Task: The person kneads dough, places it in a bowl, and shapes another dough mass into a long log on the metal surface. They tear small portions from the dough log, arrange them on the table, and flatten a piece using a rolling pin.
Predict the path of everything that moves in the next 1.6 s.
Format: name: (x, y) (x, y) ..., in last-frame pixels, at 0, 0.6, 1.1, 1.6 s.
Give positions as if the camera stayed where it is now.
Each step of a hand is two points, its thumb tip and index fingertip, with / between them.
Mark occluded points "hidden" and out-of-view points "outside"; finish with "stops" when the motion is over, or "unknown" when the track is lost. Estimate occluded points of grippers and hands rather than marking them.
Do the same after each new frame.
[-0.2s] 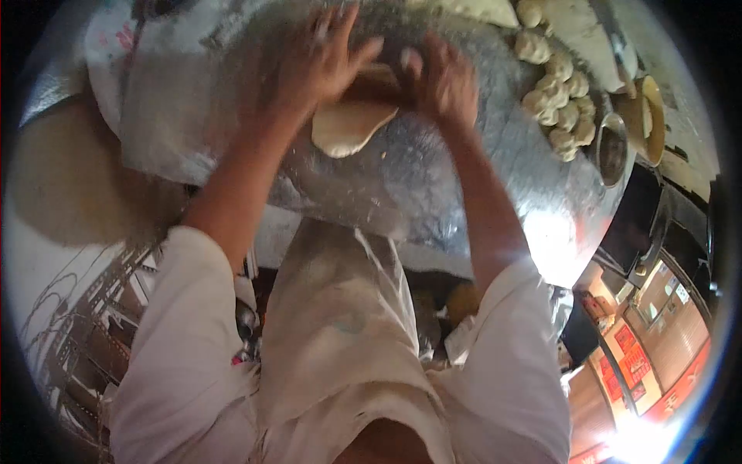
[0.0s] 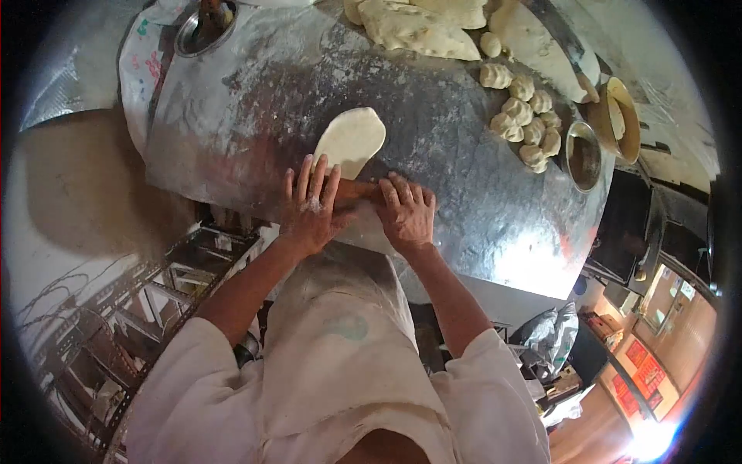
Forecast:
wooden rolling pin: (354, 190) (375, 210) (373, 221) (362, 179)
flattened oval piece of dough: (349, 143) (399, 104) (363, 162) (362, 152)
left hand: (348, 196)/(333, 154) (375, 112)/(378, 109) (360, 162)/(368, 132) (341, 188)/(332, 153)
right hand: (381, 199)/(388, 167) (406, 229)/(408, 208) (407, 241)/(409, 219) (380, 214)/(408, 175)

